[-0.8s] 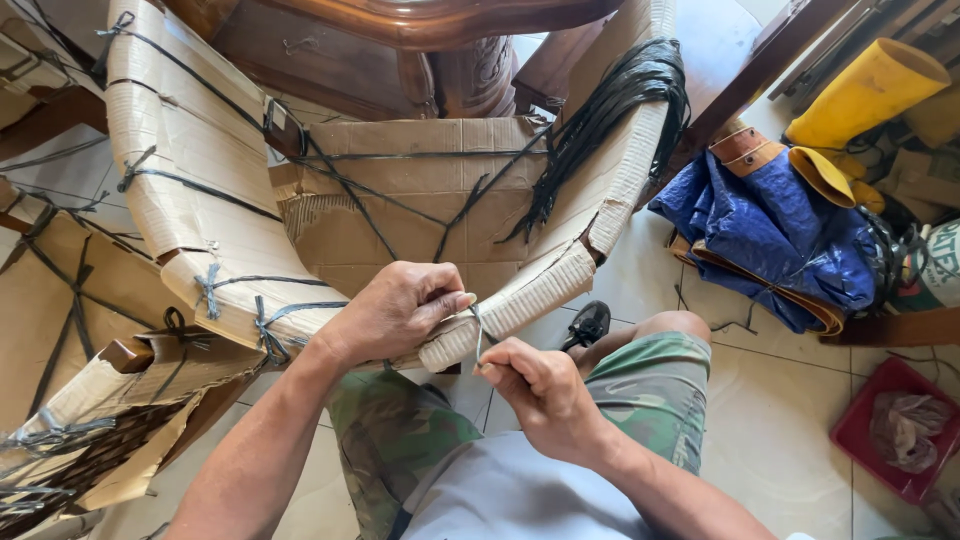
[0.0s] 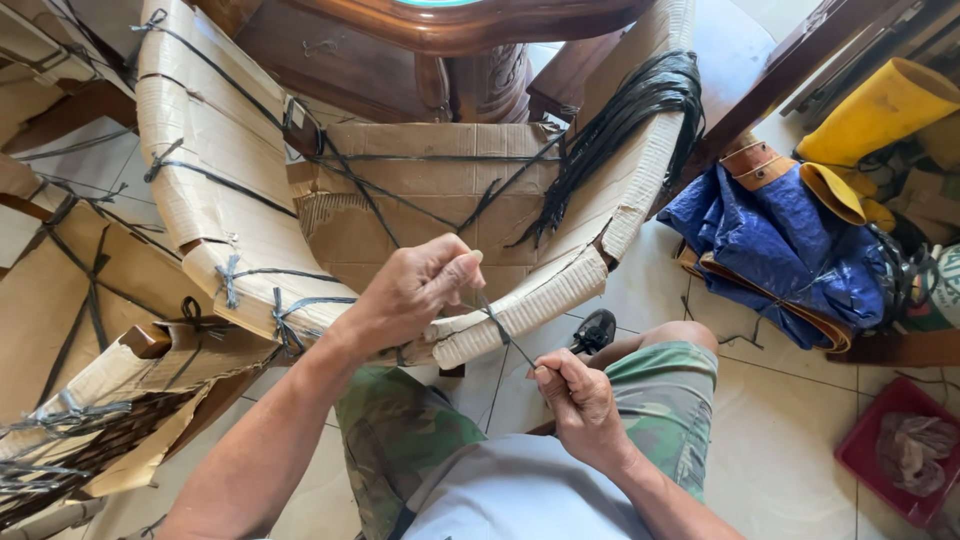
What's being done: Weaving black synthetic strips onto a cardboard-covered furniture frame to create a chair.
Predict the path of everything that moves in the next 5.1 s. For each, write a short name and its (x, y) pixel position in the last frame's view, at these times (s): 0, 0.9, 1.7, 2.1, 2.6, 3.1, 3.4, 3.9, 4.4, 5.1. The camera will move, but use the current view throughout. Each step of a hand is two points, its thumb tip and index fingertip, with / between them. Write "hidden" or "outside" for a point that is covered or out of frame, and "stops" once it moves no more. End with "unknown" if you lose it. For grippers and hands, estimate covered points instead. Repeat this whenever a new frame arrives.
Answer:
short black synthetic strip: (495, 322) (505, 317) (514, 329) (523, 316) (510, 307) (509, 306) (501, 302) (503, 302) (502, 307) (502, 315)
left hand: (476, 265)/(477, 283) (496, 308)/(499, 313) (506, 318)/(504, 327) (512, 328)/(516, 322) (507, 320)/(507, 319) (508, 320)/(506, 322) (506, 321)/(502, 320) (512, 317)/(508, 313) (510, 317)/(512, 307) (507, 304)/(510, 293)
right hand: (538, 375)/(532, 377) (530, 296)/(514, 317) (571, 350)/(566, 353) (536, 313)/(533, 329) (519, 304)/(513, 300) (523, 304)/(515, 303) (520, 312)/(505, 281) (519, 306)/(508, 303) stops

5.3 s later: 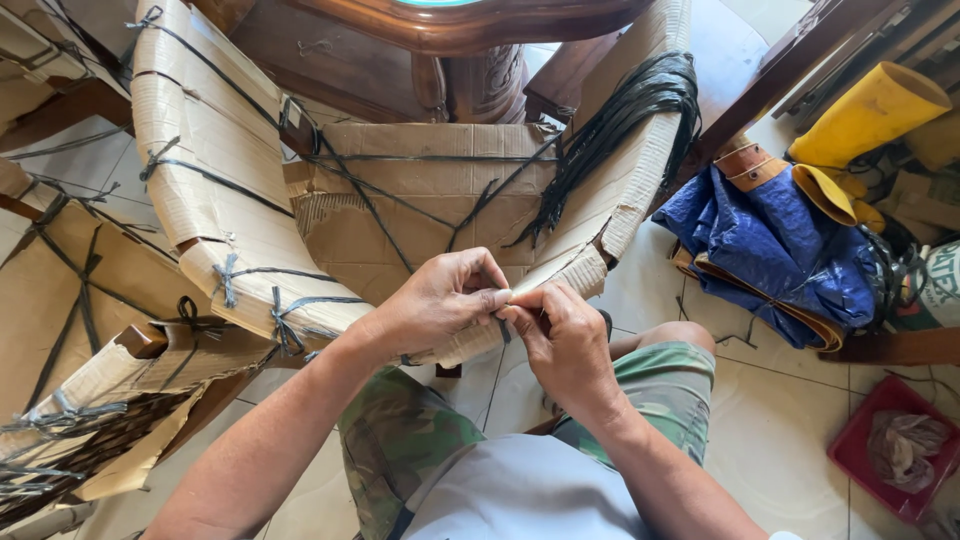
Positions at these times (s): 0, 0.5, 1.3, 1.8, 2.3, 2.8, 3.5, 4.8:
left hand: (506, 301)/(510, 291) (488, 306)/(486, 255) (491, 320)/(481, 246) (493, 301)/(495, 251) (490, 302)/(515, 270) (490, 306)/(488, 304) (494, 324)/(490, 315) (485, 318)/(485, 302)
right hand: (502, 310)/(504, 306) (512, 308)/(507, 307) (504, 300)/(495, 292) (504, 298)/(491, 287) (518, 307)/(516, 306) (512, 320)/(512, 326) (508, 322)/(508, 331) (539, 349)/(524, 329)

